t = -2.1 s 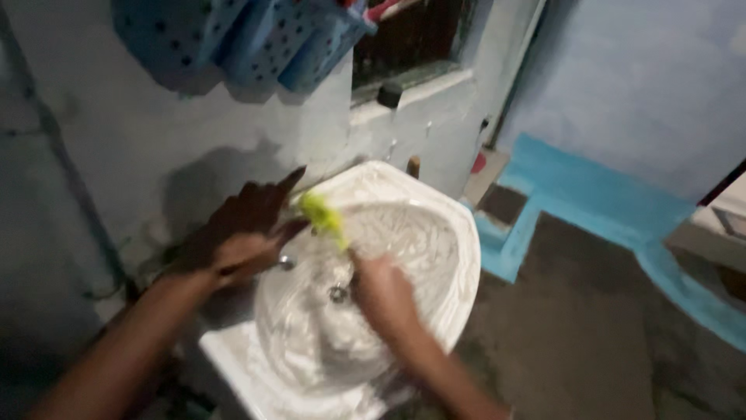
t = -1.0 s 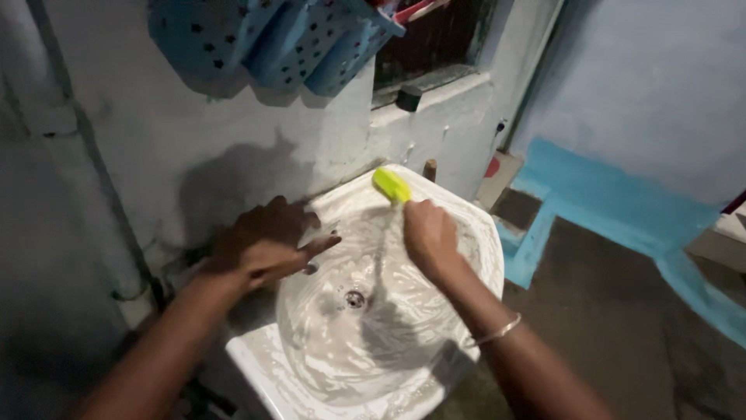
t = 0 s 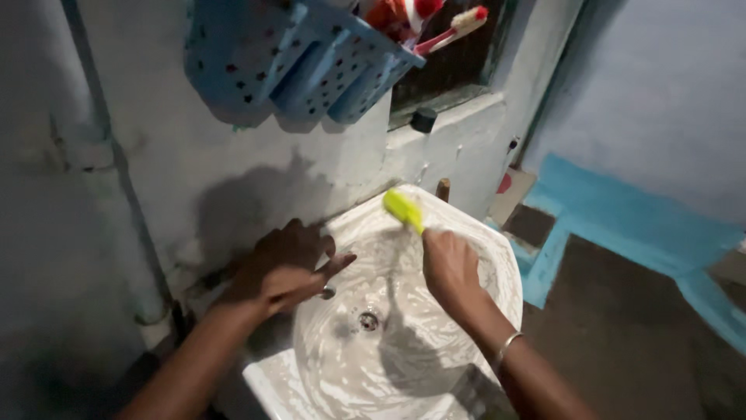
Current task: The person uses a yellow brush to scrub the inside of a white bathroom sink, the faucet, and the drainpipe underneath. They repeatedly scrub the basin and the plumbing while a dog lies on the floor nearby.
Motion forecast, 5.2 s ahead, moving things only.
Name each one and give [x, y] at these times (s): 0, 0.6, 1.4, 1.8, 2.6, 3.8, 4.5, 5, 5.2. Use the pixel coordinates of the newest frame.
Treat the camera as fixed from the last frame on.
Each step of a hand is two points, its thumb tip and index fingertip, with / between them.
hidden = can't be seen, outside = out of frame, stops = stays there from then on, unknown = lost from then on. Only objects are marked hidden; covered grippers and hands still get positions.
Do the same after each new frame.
yellow scrub brush: [409, 216] [434, 204] [356, 257] [357, 260] [361, 288] [327, 380] [370, 343] [394, 325] [463, 263]
left hand: [353, 260]/[324, 260] [356, 261]/[322, 254] [349, 235]/[335, 201] [345, 229]/[334, 196] [361, 231]/[344, 188] [357, 297]/[366, 232] [362, 288]/[371, 233] [361, 288]/[367, 228] [364, 291]/[370, 237]
right hand: [434, 249]/[432, 249] [456, 238]/[452, 244] [393, 306]/[384, 286] [398, 315]/[382, 292] [390, 336]/[376, 302] [375, 391]/[373, 366] [380, 395]/[383, 389] [393, 366]/[414, 351] [430, 306]/[454, 295]

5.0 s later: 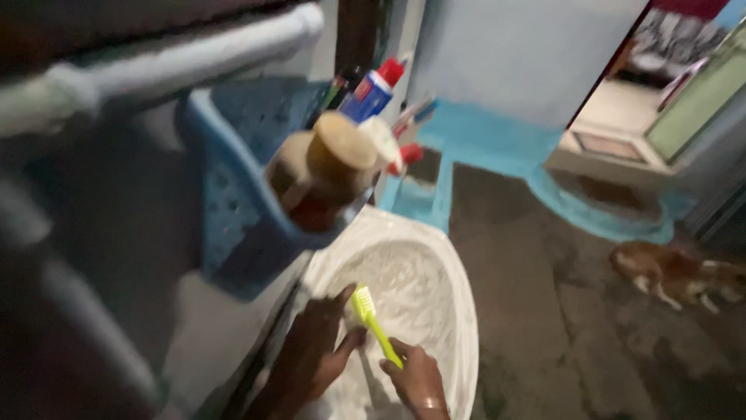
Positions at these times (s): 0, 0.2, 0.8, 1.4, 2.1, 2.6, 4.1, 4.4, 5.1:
yellow scrub brush: [374, 324] [419, 258] [354, 299] [369, 314] [365, 304] [406, 270] [430, 260] stops
left hand: [365, 332]/[353, 279] [365, 329]/[354, 280] [366, 334]/[355, 279] [373, 333]/[366, 284] [378, 331]/[367, 283] [383, 329]/[367, 284] [382, 346]/[368, 313] [379, 356]/[368, 322] [374, 370]/[371, 336]
right hand: [386, 359]/[396, 338] [404, 304]/[418, 285] [377, 337]/[387, 309] [374, 346]/[375, 336] [364, 331]/[373, 312] [447, 284]/[432, 278] [462, 267]/[455, 263] [452, 285]/[441, 279] [456, 287]/[451, 285]

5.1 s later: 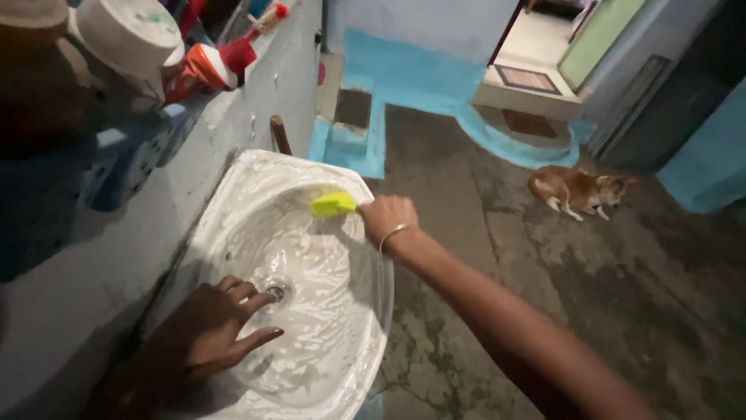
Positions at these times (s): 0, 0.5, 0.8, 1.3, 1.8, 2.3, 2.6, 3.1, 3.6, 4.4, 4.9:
yellow scrub brush: [340, 205] [346, 294] [358, 212] [308, 292] [306, 325] [291, 335] [281, 342] [257, 361] [259, 354] [281, 374] [339, 379]
left hand: [278, 333]/[275, 297] [285, 321]/[277, 290] [289, 316]/[279, 289] [281, 310]/[276, 281] [292, 312]/[294, 277] [357, 350]/[354, 329] [349, 334]/[346, 320] [339, 326]/[332, 308] [342, 328]/[334, 313] [344, 322]/[344, 291] [350, 325]/[337, 287]
right hand: [370, 226]/[365, 225] [385, 281]/[381, 273] [388, 229]/[389, 227] [334, 305]/[335, 307] [339, 309]/[340, 305] [299, 340]/[292, 318] [301, 304]/[285, 306] [290, 291]/[287, 274] [280, 291]/[277, 283] [309, 304]/[293, 299] [277, 302]/[284, 293]

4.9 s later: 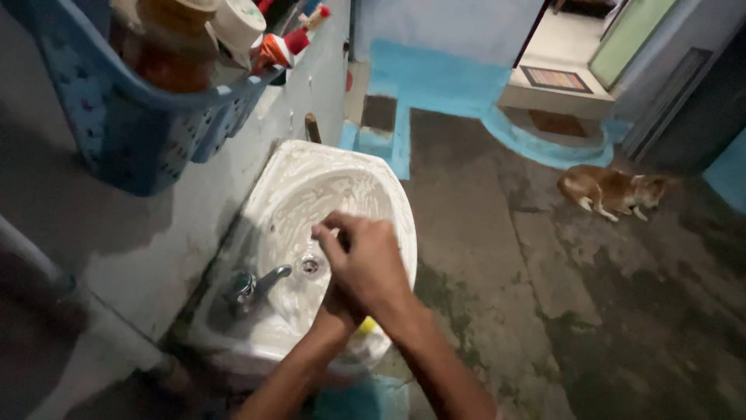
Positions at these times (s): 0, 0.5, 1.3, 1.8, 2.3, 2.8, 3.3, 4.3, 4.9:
yellow scrub brush: [367, 325] [301, 316] [312, 318] [254, 309] [228, 311] [235, 295] [274, 293] [294, 314] [365, 339]
left hand: [377, 282]/[367, 250] [373, 287]/[367, 263] [407, 316]/[396, 308] [365, 320]/[355, 313] [348, 325]/[336, 323] [349, 325]/[333, 329] [372, 341]/[347, 347] [404, 349]/[390, 350] [492, 389]/[474, 387]
right hand: [323, 241]/[327, 238] [336, 238]/[329, 244] [387, 261]/[378, 259] [360, 296]/[347, 296] [333, 296]/[319, 299] [341, 302]/[336, 300] [339, 331]/[330, 327] [383, 325]/[377, 319] [489, 347]/[483, 339]

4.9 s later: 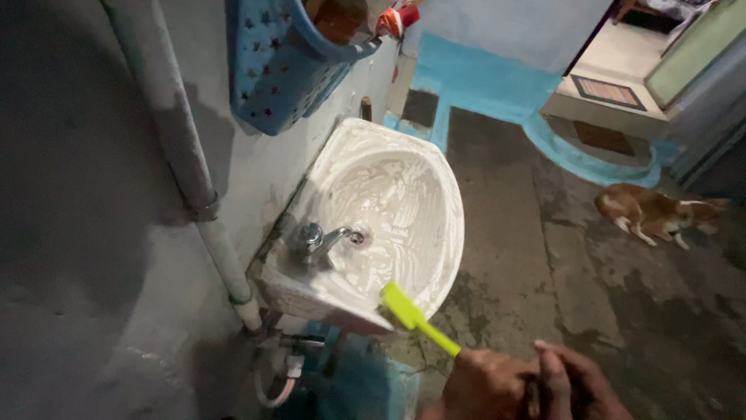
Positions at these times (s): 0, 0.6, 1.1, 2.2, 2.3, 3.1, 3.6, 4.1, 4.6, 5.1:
yellow scrub brush: [417, 321] [461, 306] [453, 254] [471, 199] [466, 205] [377, 254] [369, 266] [370, 261] [373, 233] [353, 224]
chrome faucet knob: [308, 237] [308, 237] [308, 237] [308, 237] [308, 237] [302, 218] [300, 216] [296, 224] [301, 224] hidden
left hand: [547, 387]/[526, 383] [551, 393]/[533, 387] [517, 315]/[509, 310] [493, 253]/[518, 193] [490, 255]/[511, 184] [317, 223]/[314, 224] [323, 218]/[316, 221] [310, 213]/[291, 210] [313, 233]/[321, 227] [351, 204]/[340, 175]
right hand: [545, 347]/[538, 339] [558, 358]/[557, 350] [507, 281]/[507, 269] [497, 248]/[514, 217] [487, 254]/[500, 223] [404, 287]/[407, 277] [401, 293]/[397, 301] [404, 283]/[397, 297] [399, 263]/[401, 276] [368, 250]/[359, 227]

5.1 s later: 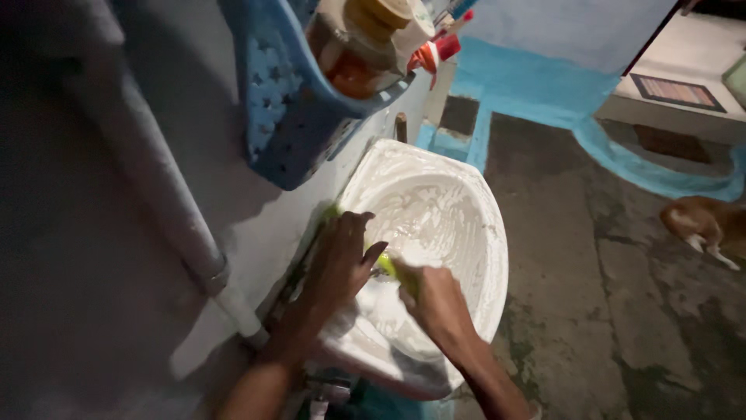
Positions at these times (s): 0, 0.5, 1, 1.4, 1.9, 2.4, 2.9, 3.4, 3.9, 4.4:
yellow scrub brush: [385, 261] [387, 193] [398, 168] [394, 176] [395, 173] [399, 164] [402, 159] [407, 164] [435, 178] [405, 198]
left hand: [384, 243]/[374, 213] [376, 254]/[372, 226] [366, 278]/[372, 243] [370, 281]/[380, 249] [373, 275]/[385, 242] [375, 278]/[386, 248] [379, 273]/[387, 244] [381, 266]/[388, 236] [386, 262]/[381, 231] [385, 257]/[381, 224]
right hand: [400, 290]/[391, 264] [404, 235]/[398, 213] [413, 203]/[407, 191] [409, 210]/[405, 206] [414, 214]/[405, 199] [410, 201]/[405, 198] [418, 194]/[414, 188] [426, 203]/[422, 196] [433, 214]/[435, 204] [412, 250]/[417, 237]

